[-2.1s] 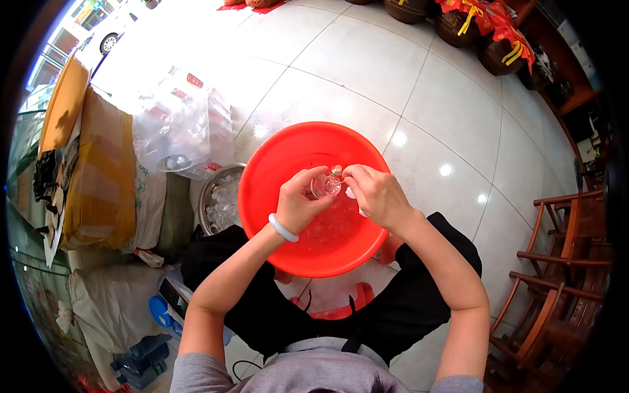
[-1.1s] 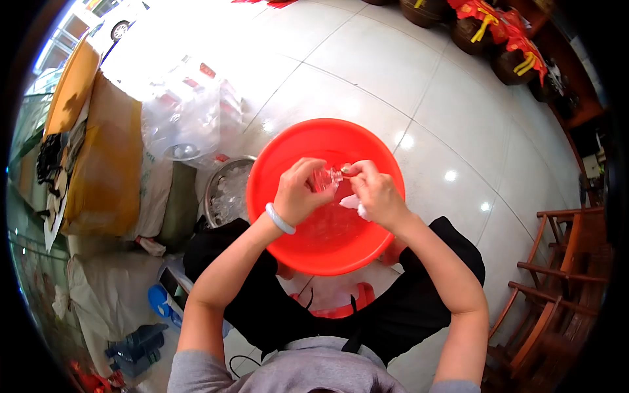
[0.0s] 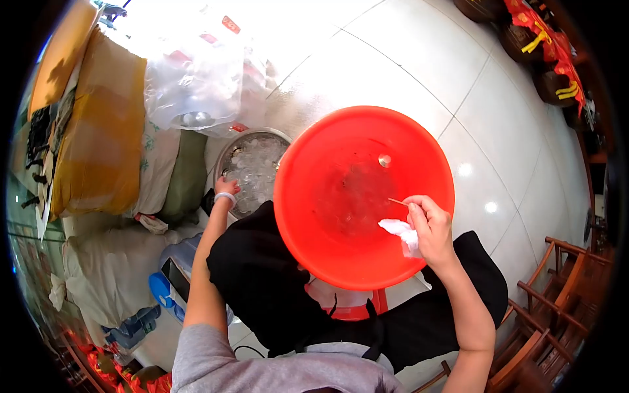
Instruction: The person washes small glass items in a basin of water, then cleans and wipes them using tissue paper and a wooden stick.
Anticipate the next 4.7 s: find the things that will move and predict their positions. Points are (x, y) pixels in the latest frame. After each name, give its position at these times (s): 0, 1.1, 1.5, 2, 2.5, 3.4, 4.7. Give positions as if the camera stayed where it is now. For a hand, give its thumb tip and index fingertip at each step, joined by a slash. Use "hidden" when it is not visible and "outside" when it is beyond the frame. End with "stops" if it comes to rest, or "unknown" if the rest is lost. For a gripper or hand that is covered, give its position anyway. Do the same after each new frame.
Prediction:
small clear glass cup: hidden hidden (360, 211) hidden hidden (400, 211) (398, 203)
crumpled white tissue: (403, 235) (445, 228) (449, 228) (430, 212) (443, 236) (415, 217) (431, 234)
thin wooden stick: (398, 201) (447, 189) (452, 189) (399, 210) (395, 203) hidden (438, 195)
left hand: (235, 181)/(223, 177) (353, 222)/(355, 217) (356, 225)/(361, 220) (399, 246)/(408, 226) (395, 232)/(401, 214) (411, 229)/(408, 197) (402, 200)/(404, 184)
right hand: (413, 206)/(408, 207) (459, 199)/(448, 199) (462, 199)/(451, 199) (419, 211)/(413, 207) (409, 209)/(405, 206) (436, 194)/(427, 192) (448, 200)/(438, 201)

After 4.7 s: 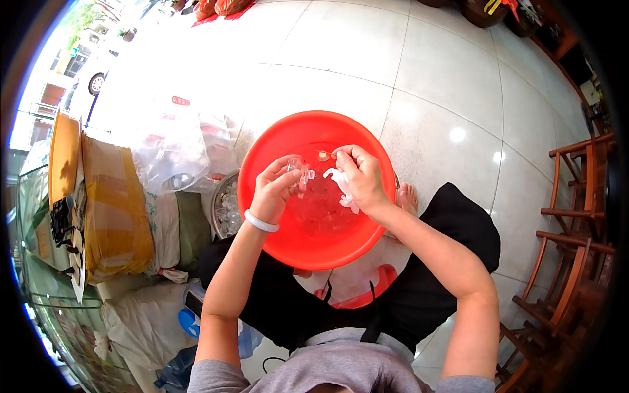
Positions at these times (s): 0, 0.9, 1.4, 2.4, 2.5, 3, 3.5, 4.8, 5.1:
small clear glass cup: (298, 175) (316, 194) (310, 235) hidden hidden hidden (303, 196) (317, 198) (303, 189)
crumpled white tissue: (343, 188) (353, 174) (348, 175) stops
thin wooden stick: (330, 154) (338, 137) (331, 138) (330, 142) (328, 142) (329, 143) (330, 137) (326, 139) (329, 142)
left hand: (296, 171)/(299, 159) (324, 203)/(322, 186) (312, 241)/(309, 231) (310, 211)/(313, 206) (319, 207)/(321, 195) (327, 190)/(328, 187) (318, 185)/(321, 188) (316, 173)/(332, 189) (314, 186)/(318, 192)
right hand: (341, 153)/(335, 160) (355, 136)/(346, 141) (347, 139)/(339, 146) (346, 145)/(339, 151) (346, 147)/(340, 152) (346, 139)/(339, 143) (348, 138)/(343, 146) (347, 142)/(342, 143) (346, 144)/(341, 145)

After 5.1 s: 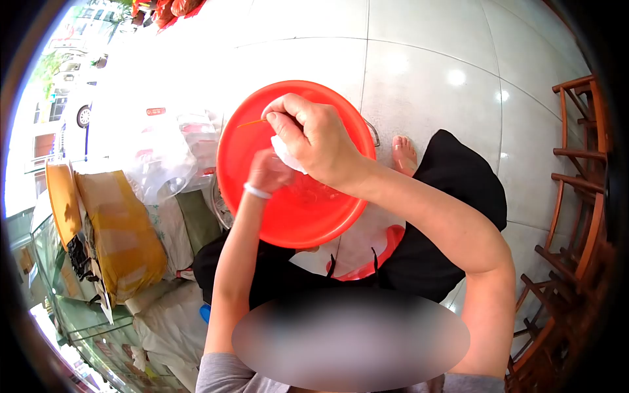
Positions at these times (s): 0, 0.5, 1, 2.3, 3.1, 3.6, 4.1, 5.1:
small clear glass cup: (278, 167) (293, 166) (293, 164) (278, 173) (281, 178) (262, 175) (267, 168) (267, 172)
crumpled white tissue: (285, 154) (288, 149) (296, 151) (295, 157) (291, 164) (294, 163) (295, 164) (297, 171)
thin wooden stick: (253, 122) (254, 116) (263, 122) (266, 133) (261, 143) (264, 140) (264, 141) (266, 157)
left hand: (289, 161)/(295, 167) (279, 148)/(298, 149) (279, 159)/(293, 152) (278, 181)/(282, 159) (270, 167)/(276, 167) (253, 161)/(261, 166) (251, 153)/(263, 156) (288, 175)/(278, 161)
right hand: (271, 119)/(270, 120) (278, 112)/(280, 119) (283, 116)/(284, 121) (284, 128)/(286, 130) (279, 137)/(277, 135) (283, 136)/(283, 137) (282, 136)/(280, 134) (283, 146)/(283, 144)

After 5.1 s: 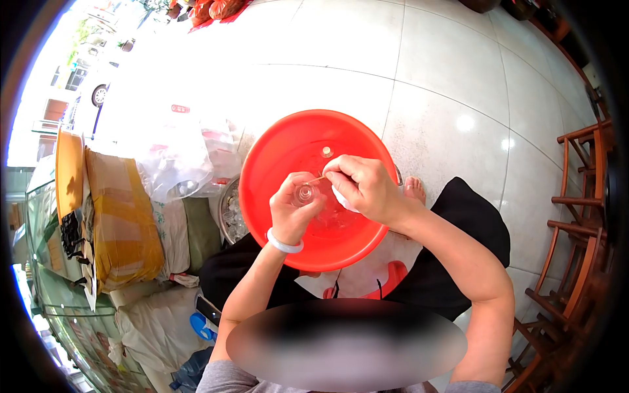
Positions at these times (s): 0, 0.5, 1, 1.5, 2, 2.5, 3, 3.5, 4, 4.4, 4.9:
small clear glass cup: (305, 194) (312, 193) (310, 189) (300, 176) hidden hidden hidden hidden hidden hidden hidden
crumpled white tissue: (343, 198) (349, 202) (354, 204) (356, 182) (373, 168) (367, 158) stops
thin wooden stick: (316, 180) (322, 188) (324, 181) (329, 155) (348, 125) (343, 126) (343, 128) (341, 131) (339, 132) (332, 126) (339, 112)
left hand: (324, 200)/(318, 186) (324, 200)/(318, 177) (323, 201)/(312, 173) (311, 181)/(305, 171) (344, 189)/(339, 178) (337, 187)/(334, 187) (335, 186)/(334, 187) (343, 185)/(339, 182) (343, 184)/(340, 182) (342, 188)/(341, 185) (310, 210)/(307, 206)
right hand: (334, 173)/(333, 171) (331, 192)/(335, 189) (334, 172)/(335, 184) (345, 151)/(343, 155) (368, 125)/(360, 137) (364, 123)/(355, 135) (362, 126)/(353, 134) (361, 128)/(352, 136) (358, 128)/(349, 137) (354, 122)/(344, 134) (358, 110)/(349, 126)

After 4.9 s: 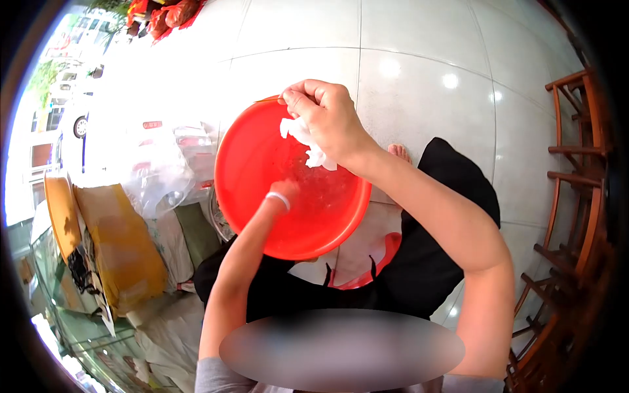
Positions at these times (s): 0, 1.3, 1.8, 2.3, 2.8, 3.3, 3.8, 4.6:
small clear glass cup: hidden (265, 177) (277, 191) (258, 180) (183, 193) (242, 232) hidden hidden
crumpled white tissue: (307, 142) (293, 155) (281, 160) (275, 163) (273, 171) (272, 183) (275, 174) hidden
thin wooden stick: (269, 100) (254, 116) (239, 127) (236, 130) (247, 140) (257, 160) (254, 148) hidden
left hand: (291, 197)/(288, 193) (279, 172)/(287, 170) (288, 186)/(289, 186) (265, 178)/(269, 177) (194, 195)/(191, 190) (251, 232)/(240, 228) (208, 179)/(208, 173) (346, 197)/(345, 190)
right hand: (289, 92)/(285, 111) (272, 109)/(272, 123) (260, 119)/(260, 132) (254, 119)/(254, 133) (257, 133)/(257, 139) (261, 153)/(264, 159) (263, 140)/(263, 146) unknown

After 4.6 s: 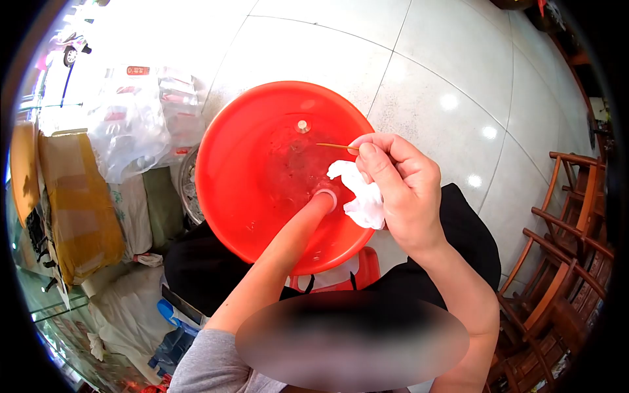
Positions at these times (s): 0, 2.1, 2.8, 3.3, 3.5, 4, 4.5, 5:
small clear glass cup: hidden (283, 195) (289, 219) (297, 213) (295, 226) (284, 199) (293, 195) (265, 201)
crumpled white tissue: hidden (338, 201) (348, 207) (351, 208) (351, 208) (348, 209) stops
thin wooden stick: hidden (310, 149) (317, 152) (318, 154) (318, 154) (315, 158) (307, 160) (305, 163)
left hand: (334, 204)/(335, 195) (283, 201)/(283, 186) (298, 232)/(290, 220) (297, 228)/(294, 211) (298, 233)/(295, 218) (290, 210)/(284, 195) (291, 200)/(289, 190) (269, 210)/(261, 192)

